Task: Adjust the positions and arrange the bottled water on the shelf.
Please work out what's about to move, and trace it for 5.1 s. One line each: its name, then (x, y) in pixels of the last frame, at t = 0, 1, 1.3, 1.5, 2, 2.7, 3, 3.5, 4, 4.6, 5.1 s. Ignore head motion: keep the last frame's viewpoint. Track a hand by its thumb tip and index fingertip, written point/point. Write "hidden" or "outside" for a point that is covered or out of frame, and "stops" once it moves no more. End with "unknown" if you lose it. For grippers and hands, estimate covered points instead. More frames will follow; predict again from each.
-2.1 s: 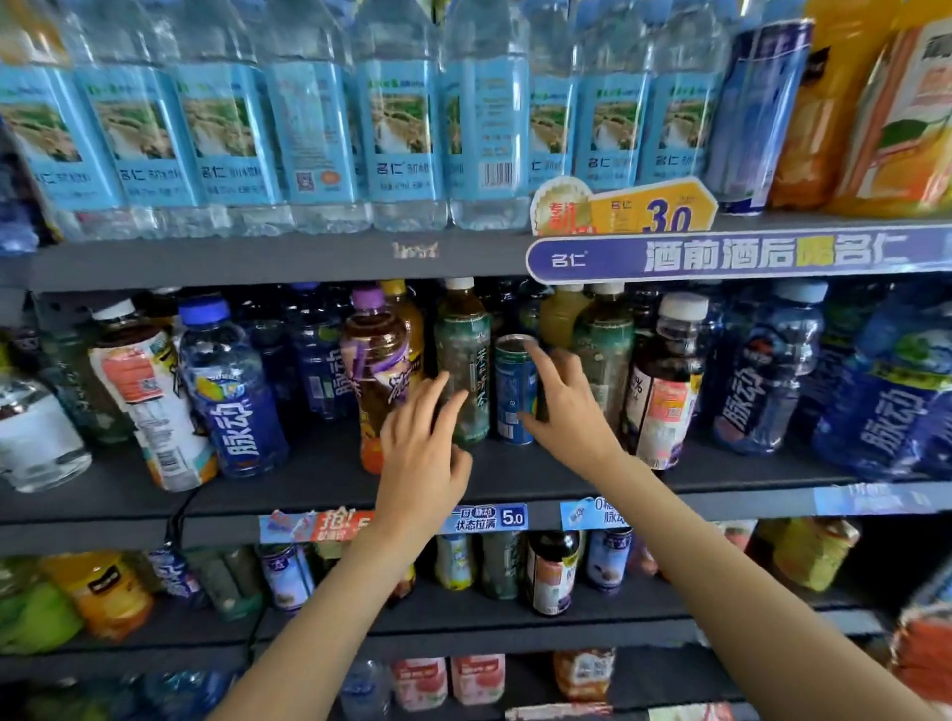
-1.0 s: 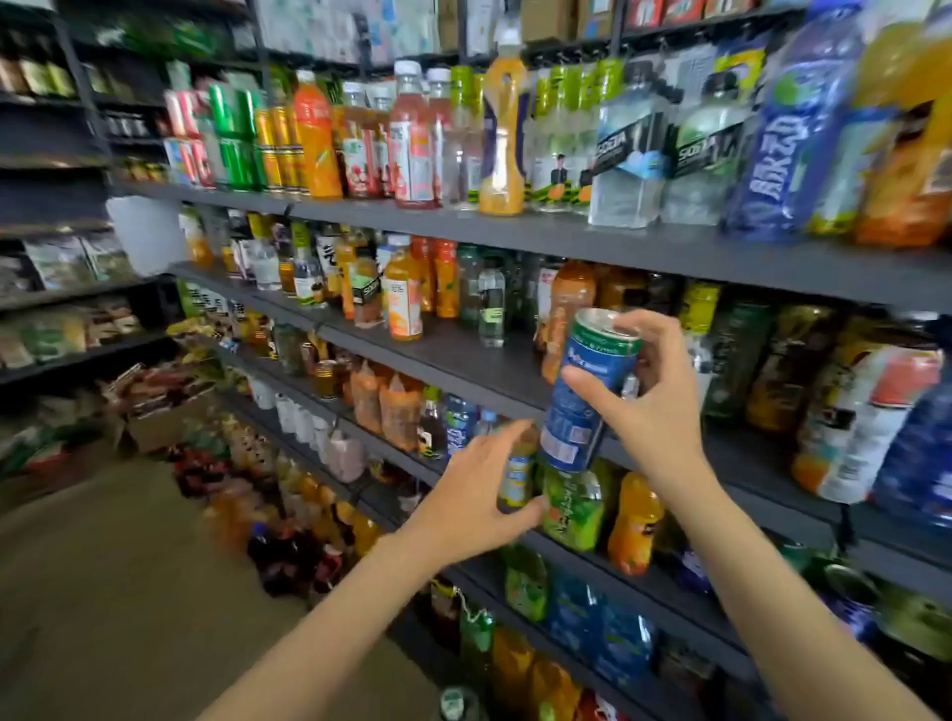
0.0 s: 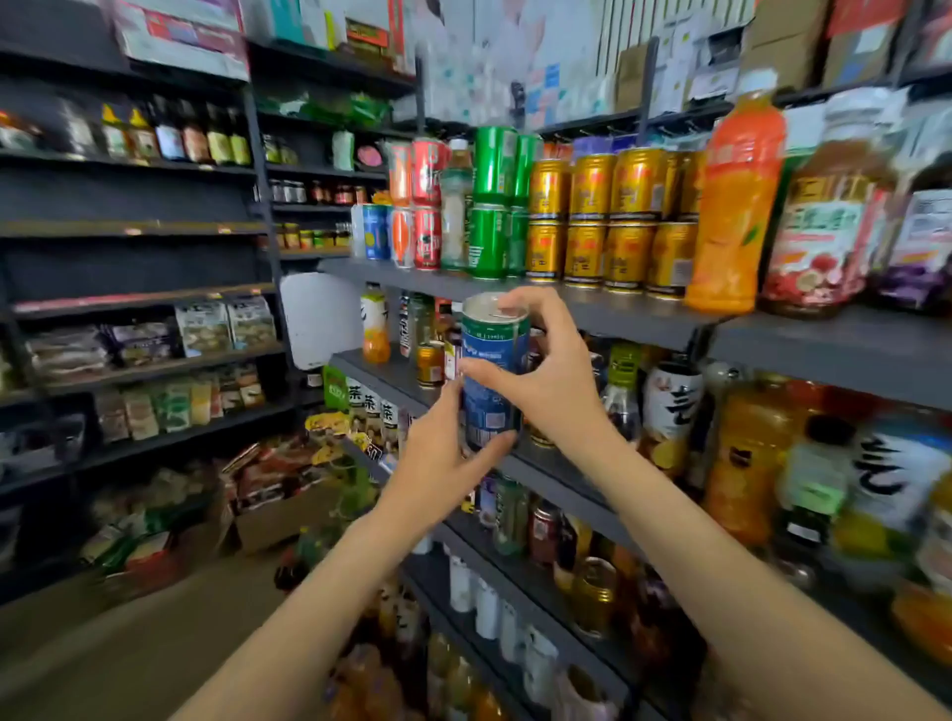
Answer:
slim blue can with green rim: (492, 372) (318, 222) (342, 228) (352, 229) stops
orange drink bottle with white label and black cap: (375, 324) (375, 324) (375, 324) (375, 324) (375, 324) (358, 346) (394, 432) (428, 481) (429, 466) (451, 468) (441, 459)
gold Red Bull can: (593, 595) (593, 595) (593, 595) (593, 595) (593, 595) (593, 595) (593, 595) (547, 548) (505, 543) (455, 515) (445, 477)
left hand: (514, 430)/(487, 379) (328, 244)/(320, 239) (345, 247)/(342, 244) (354, 247)/(352, 239) (329, 260)/(335, 249) (355, 376)/(365, 365) (385, 432)/(401, 426) (444, 475)/(450, 445) (425, 475)/(427, 454) (388, 458)/(394, 437) (356, 411)/(376, 396)
right hand: (461, 359)/(500, 307) (357, 260)/(356, 250) (359, 256)/(360, 256) (365, 256)/(366, 258) (356, 325)/(382, 311) (337, 347)/(369, 328) (373, 436)/(405, 421) (411, 490)/(439, 470) (414, 474)/(442, 460) (434, 482)/(461, 487) (352, 440)/(386, 420)

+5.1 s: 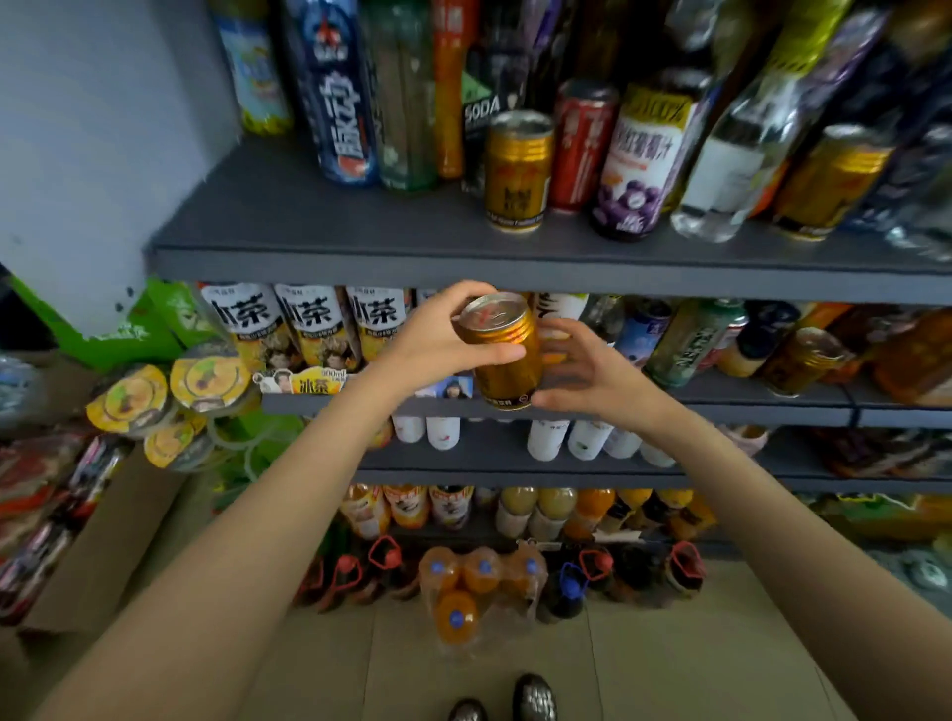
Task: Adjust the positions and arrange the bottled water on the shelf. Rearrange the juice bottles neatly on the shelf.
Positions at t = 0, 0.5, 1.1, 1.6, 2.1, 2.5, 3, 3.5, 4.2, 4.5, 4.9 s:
gold Red Bull can: (501, 349) outside outside outside stops
purple grape juice bottle with white cap: (652, 134) (652, 134) (652, 134) (652, 134) (650, 129) (660, 124) (912, 163) outside outside outside outside
left hand: (525, 350)/(508, 296) outside outside (682, 133)/(648, 63) (679, 159)/(624, 87) (593, 216)/(570, 166) (746, 124)/(769, 75) outside outside outside outside
right hand: (529, 401)/(532, 329) outside outside outside (796, 193)/(809, 135) (634, 112)/(685, 45) (860, 184)/outside outside outside outside outside

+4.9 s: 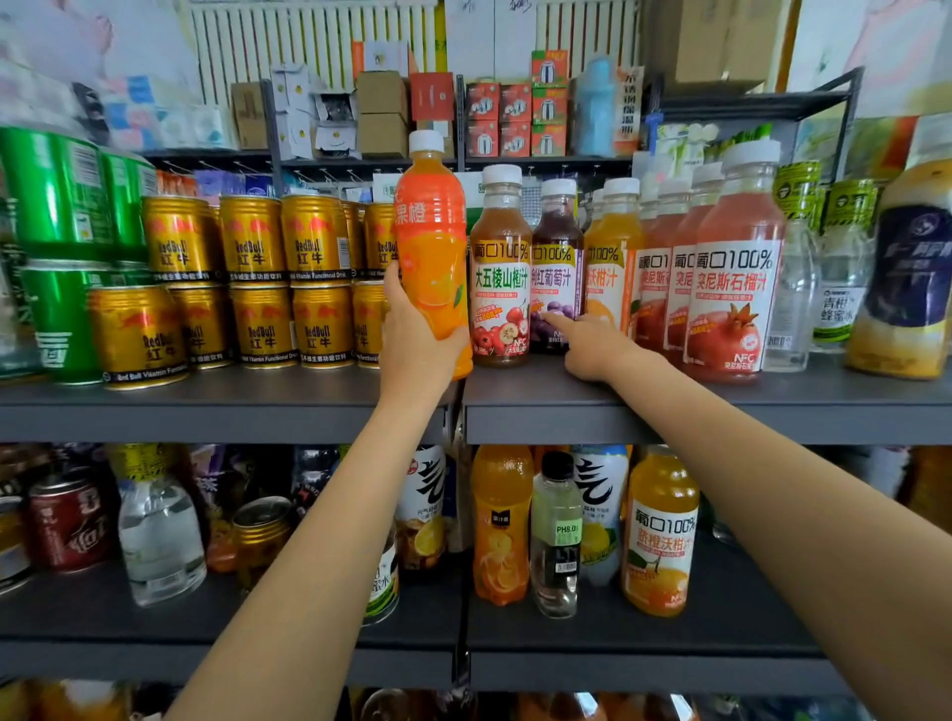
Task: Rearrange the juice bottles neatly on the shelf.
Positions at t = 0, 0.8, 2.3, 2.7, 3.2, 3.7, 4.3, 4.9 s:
tall orange juice bottle with red-orange label and white cap: (433, 253) (613, 434) (509, 524) (503, 490) (505, 480) stops
orange juice bottle with yellow cap: (501, 520) hidden (444, 522) (442, 522) (449, 518) (602, 589) outside outside
left hand: (466, 319)/(400, 258) (584, 569)/(555, 441) (470, 557)/(433, 521) (469, 559)/(430, 512) (469, 587)/(438, 521) (525, 630)/(526, 546) (879, 637)/(859, 570) outside/(510, 672)
right hand: (568, 351)/(544, 310) (533, 526)/(570, 446) (525, 661)/(495, 577) (508, 604)/(507, 521) (488, 578)/(492, 542) (566, 622)/(591, 563) outside outside/(747, 625)

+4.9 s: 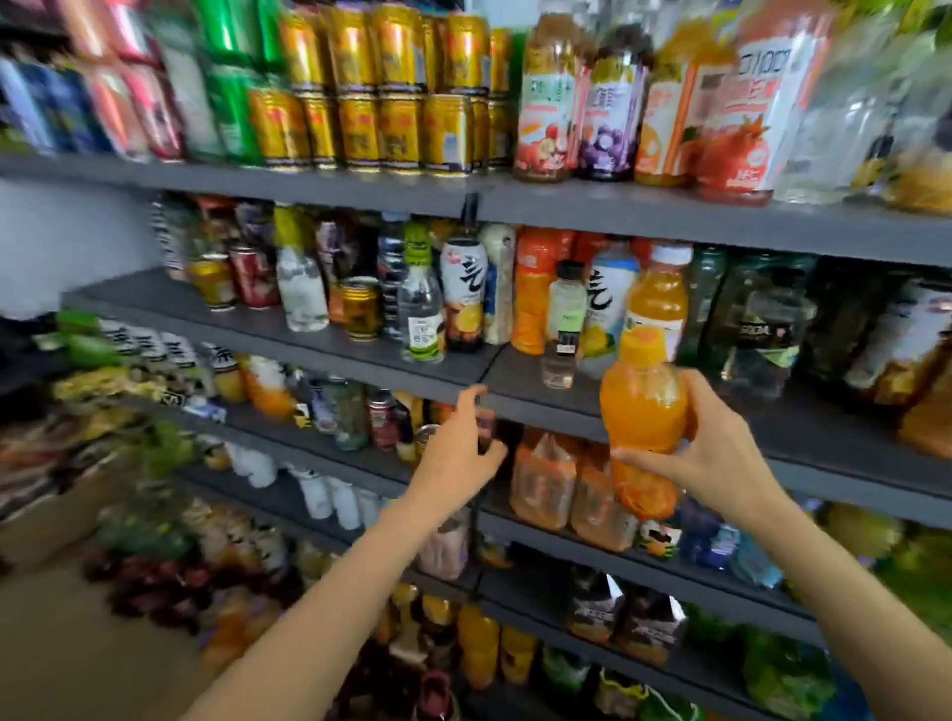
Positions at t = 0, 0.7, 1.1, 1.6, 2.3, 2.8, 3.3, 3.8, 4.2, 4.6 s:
orange juice bottle with yellow cap: (644, 421) (107, 286) (46, 270) (94, 242) (105, 237) (110, 239) (173, 245) (179, 243) (179, 243) hidden
green tea bottle with white cap: hidden (187, 241) (187, 241) (187, 241) (189, 242) (171, 249) (169, 253) (189, 275) (320, 329) (619, 430)
left hand: (501, 434)/(485, 378) (140, 344)/(126, 301) (78, 307)/(56, 289) (107, 274)/(99, 257) (119, 266)/(113, 245) (121, 268)/(119, 246) (177, 272)/(180, 250) (151, 280)/(152, 263) (272, 323)/(274, 303) (472, 353)/(476, 329)
right hand: (606, 452)/(644, 365) (83, 302)/(108, 254) (126, 272)/(140, 256) (157, 265)/(192, 239) (174, 265)/(209, 251) (157, 273)/(192, 261) (153, 281)/(189, 266) (168, 311)/(205, 289) (291, 373)/(338, 337) (541, 450)/(623, 435)

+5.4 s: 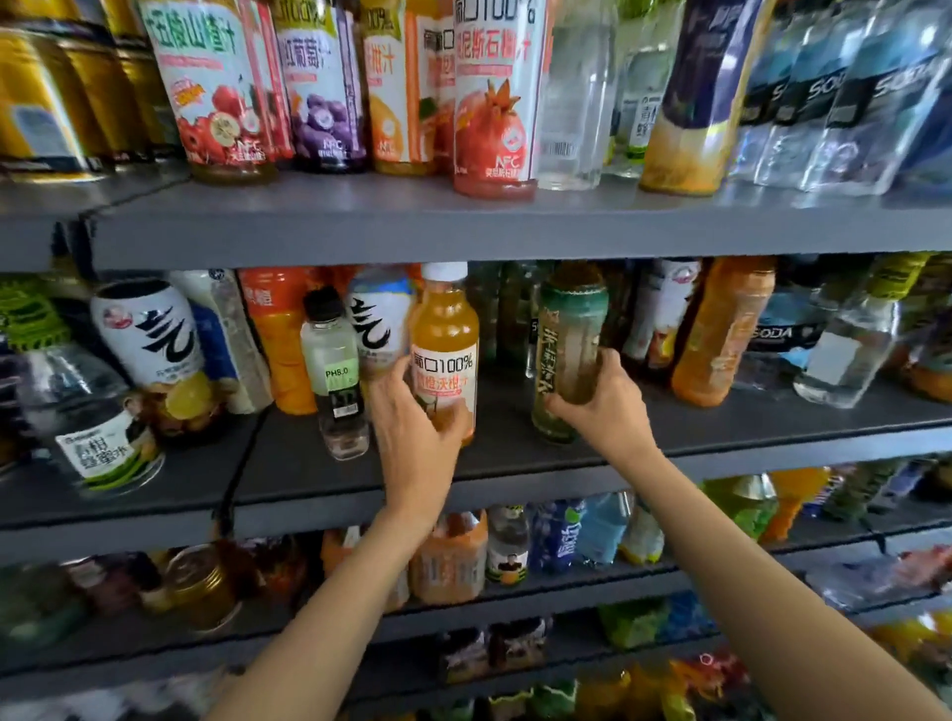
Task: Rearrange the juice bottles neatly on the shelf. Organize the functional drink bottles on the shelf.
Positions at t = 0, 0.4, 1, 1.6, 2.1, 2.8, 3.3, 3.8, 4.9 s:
green tea bottle with white cap: (567, 351) (660, 337) (612, 322) (601, 295) hidden hidden hidden hidden hidden
clear soda bottle with green and black label: hidden (571, 326) (543, 339) (589, 367) outside (829, 66) outside outside (894, 93)
clear soda bottle with blue and black label: (881, 92) (881, 92) (881, 92) (881, 92) (881, 92) (881, 92) (874, 90) (867, 88) (853, 93)
left hand: (458, 403)/(411, 353) (562, 375)/(519, 333) (569, 363)/(512, 338) (595, 444)/(551, 370) (722, 218)/(736, 170) (722, 177)/(724, 141) (737, 171)/(744, 131) (939, 142)/(890, 47) (878, 137)/(880, 34)
right hand: (541, 396)/(583, 367) (634, 374)/(685, 340) (597, 374)/(621, 347) (574, 395)/(580, 363) outside (766, 133)/(912, 5) (857, 165)/outside (935, 165)/outside outside

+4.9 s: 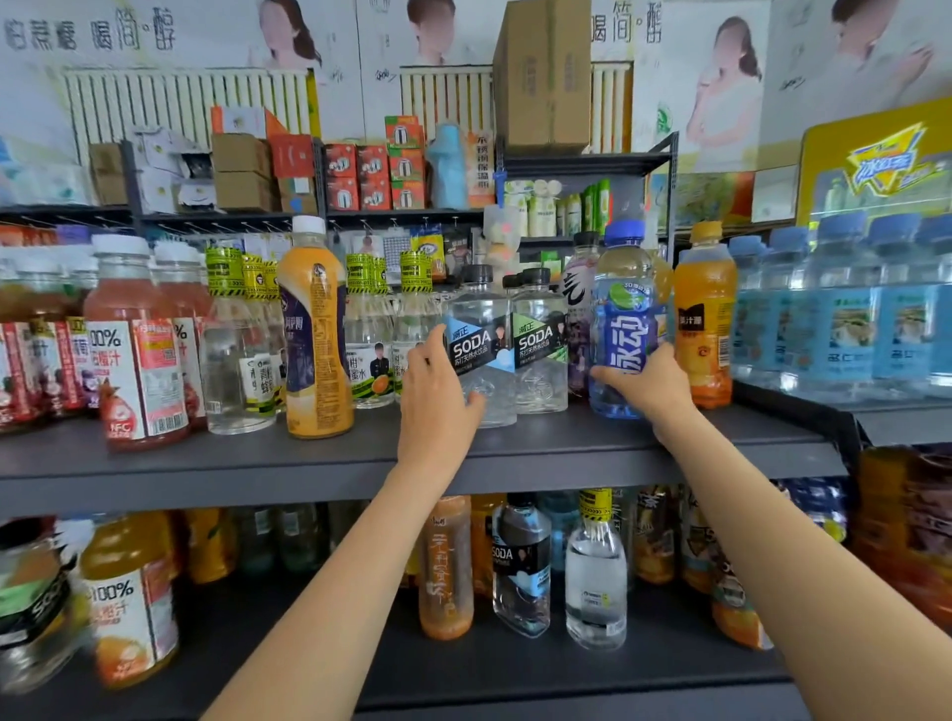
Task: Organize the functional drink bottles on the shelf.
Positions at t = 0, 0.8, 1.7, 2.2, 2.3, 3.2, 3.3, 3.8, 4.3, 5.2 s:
blue Mizone bottle with lime picture: (625, 320) (838, 464) (946, 533) (918, 520) (931, 511) (931, 511) (931, 511) (931, 511) (931, 511) hidden
blue Mizone bottle with lemon picture: hidden hidden (938, 533) (906, 525) (905, 523) (872, 512) (870, 513) (890, 497) (890, 497) hidden
iced tea bottle with purple cap: hidden (939, 522) (939, 522) (939, 522) (939, 522) (896, 525) (885, 519) (877, 524) (896, 547) (516, 322)
left hand: (478, 384)/(439, 317) (640, 517)/(648, 466) (863, 629)/(858, 559) (850, 628)/(823, 579) (850, 623)/(820, 572) (844, 639)/(805, 563) (834, 637)/(799, 565) (880, 636)/(846, 565) (787, 596)/(788, 549) (345, 556)/(358, 461)
right hand: (592, 369)/(653, 344) (727, 536)/(781, 475) (865, 587)/(917, 543) (878, 618)/(856, 546) (896, 618)/(871, 552) (884, 577)/(922, 555) (872, 569)/(910, 548) (870, 578)/(903, 554) (924, 631)/(922, 530) (489, 396)/(556, 338)

